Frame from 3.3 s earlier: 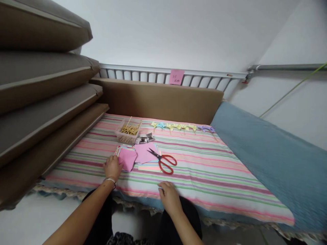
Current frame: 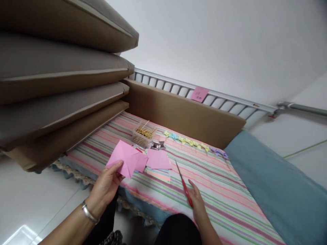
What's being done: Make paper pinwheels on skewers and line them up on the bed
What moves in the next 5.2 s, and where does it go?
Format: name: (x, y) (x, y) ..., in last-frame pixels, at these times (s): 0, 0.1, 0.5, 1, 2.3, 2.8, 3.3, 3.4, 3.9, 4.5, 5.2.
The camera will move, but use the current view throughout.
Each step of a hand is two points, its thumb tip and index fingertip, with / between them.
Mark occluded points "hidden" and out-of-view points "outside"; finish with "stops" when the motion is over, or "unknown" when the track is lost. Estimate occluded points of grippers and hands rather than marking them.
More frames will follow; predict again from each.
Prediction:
pink paper square with diagonal slits: (124, 159) (126, 160) (129, 166) (141, 178) (135, 175) (153, 211) (151, 195) (145, 192) (138, 188) (140, 190) (142, 191)
red-handled scissors: (184, 185) (192, 192) (156, 243) outside outside (184, 223) (177, 220) (175, 224) outside stops
left hand: (124, 162)/(122, 160) (126, 163)/(125, 161) (129, 172)/(128, 170) (142, 183)/(142, 180) (136, 181)/(137, 177) (155, 211)/(157, 201) (157, 210)/(156, 198) (150, 202)/(150, 192) (140, 194)/(142, 188) (142, 197)/(145, 190) (144, 198)/(147, 191)
right hand: (185, 187)/(185, 179) (188, 195)/(187, 188) outside/(144, 230) outside outside (170, 228)/(171, 198) (164, 222)/(167, 199) (163, 231)/(164, 208) outside outside outside

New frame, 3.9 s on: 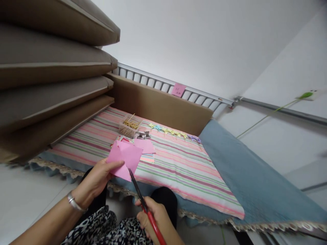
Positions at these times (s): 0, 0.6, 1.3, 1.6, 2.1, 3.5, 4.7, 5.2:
pink paper square with diagonal slits: (124, 161) (126, 161) (127, 162) (122, 157) (137, 181) (123, 170) (124, 175) (137, 184)
red-handled scissors: (146, 207) (146, 208) (146, 208) (155, 205) (157, 175) (150, 214) (167, 200) (156, 176)
left hand: (125, 161)/(127, 159) (127, 163)/(130, 160) (129, 163)/(132, 161) (125, 159)/(126, 157) (137, 175)/(138, 173) (126, 170)/(129, 164) (127, 176)/(129, 173) unknown
right hand: (136, 212)/(134, 206) (135, 213)/(134, 207) (136, 213)/(135, 208) (150, 210)/(148, 197) (146, 180)/(148, 165) (137, 220)/(137, 214) (159, 206)/(156, 188) (147, 181)/(147, 167)

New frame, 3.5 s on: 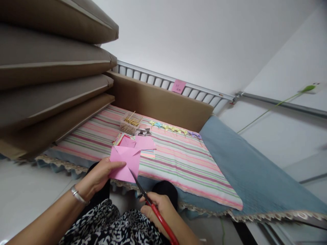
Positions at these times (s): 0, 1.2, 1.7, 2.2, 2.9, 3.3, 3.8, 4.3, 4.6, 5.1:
pink paper square with diagonal slits: (125, 164) (126, 169) (138, 176) (130, 163) (125, 163) (127, 164) (127, 165) (123, 163) (135, 184) (135, 169)
red-handled scissors: (151, 203) (167, 191) (157, 169) (153, 172) (152, 205) (152, 202) (152, 202) (164, 200) (157, 174) (155, 169)
left hand: (127, 163)/(130, 158) (129, 169)/(131, 166) unknown
right hand: (139, 208)/(139, 203) (159, 196)/(156, 180) (147, 173)/(148, 161) (143, 173)/(145, 162) (141, 207)/(140, 204) (141, 205)/(140, 205) (141, 206)/(142, 208) (160, 203)/(154, 191) (148, 181)/(148, 167) (144, 169)/(147, 159)

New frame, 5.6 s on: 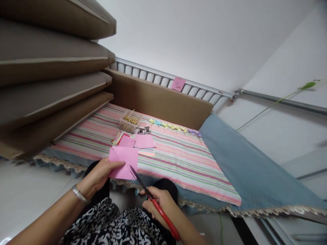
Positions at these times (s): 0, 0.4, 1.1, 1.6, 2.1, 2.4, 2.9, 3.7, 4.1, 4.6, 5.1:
pink paper square with diagonal slits: (124, 163) (124, 163) (126, 164) (127, 165) (113, 156) (116, 159) (124, 157) (122, 156) (129, 156) (124, 158) (125, 155)
red-handled scissors: (152, 199) (152, 201) (152, 199) (151, 198) (167, 182) (167, 160) (166, 151) stops
left hand: (127, 163)/(129, 158) (127, 163)/(129, 157) (129, 163)/(132, 159) (130, 164)/(133, 160) (119, 157)/(119, 157) (120, 158)/(120, 159) (126, 157)/(128, 155) (125, 157)/(126, 154) (129, 158)/(129, 156) (125, 157)/(128, 152) (125, 155)/(128, 149)
right hand: (142, 202)/(140, 194) (143, 208)/(142, 205) (141, 206)/(141, 202) (143, 207)/(142, 203) (166, 188)/(162, 181) (167, 161)/(167, 158) (152, 156)/(151, 155) (136, 162)/(134, 165) (139, 158)/(138, 159) (135, 171)/(128, 168) (142, 171)/(137, 167)

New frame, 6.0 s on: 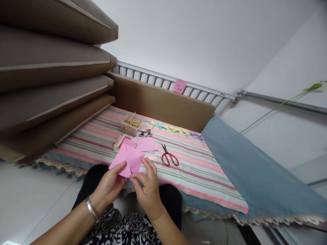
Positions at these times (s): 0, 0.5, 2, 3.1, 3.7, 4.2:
pink paper square with diagonal slits: (127, 161) (131, 163) (136, 176) stops
left hand: (129, 163)/(130, 155) (134, 166)/(134, 161) (137, 174)/(139, 171) (137, 174)/(138, 174) (134, 167)/(137, 168) (138, 174)/(140, 171)
right hand: (135, 177)/(130, 177) (135, 170)/(134, 171) (137, 175)/(139, 160) (137, 172)/(140, 161) (139, 169)/(140, 160) (141, 167)/(143, 158)

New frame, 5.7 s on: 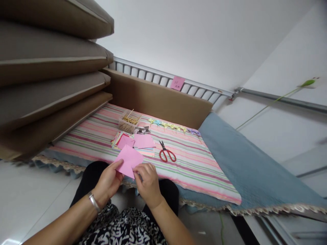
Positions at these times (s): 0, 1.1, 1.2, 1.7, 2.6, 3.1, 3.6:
pink paper square with diagonal slits: (128, 161) (130, 164) (130, 164) (129, 163) (131, 172) (135, 170) (133, 170)
left hand: (124, 161)/(126, 157) (130, 162)/(132, 161) (131, 163)/(132, 161) (132, 165)/(131, 160) (134, 172)/(132, 165) (137, 171)/(137, 167) (135, 169)/(134, 169)
right hand: (136, 172)/(133, 172) (135, 168)/(134, 171) (135, 168)/(134, 170) (133, 167)/(132, 170) (134, 173)/(136, 154) (137, 169)/(141, 155) (136, 168)/(140, 156)

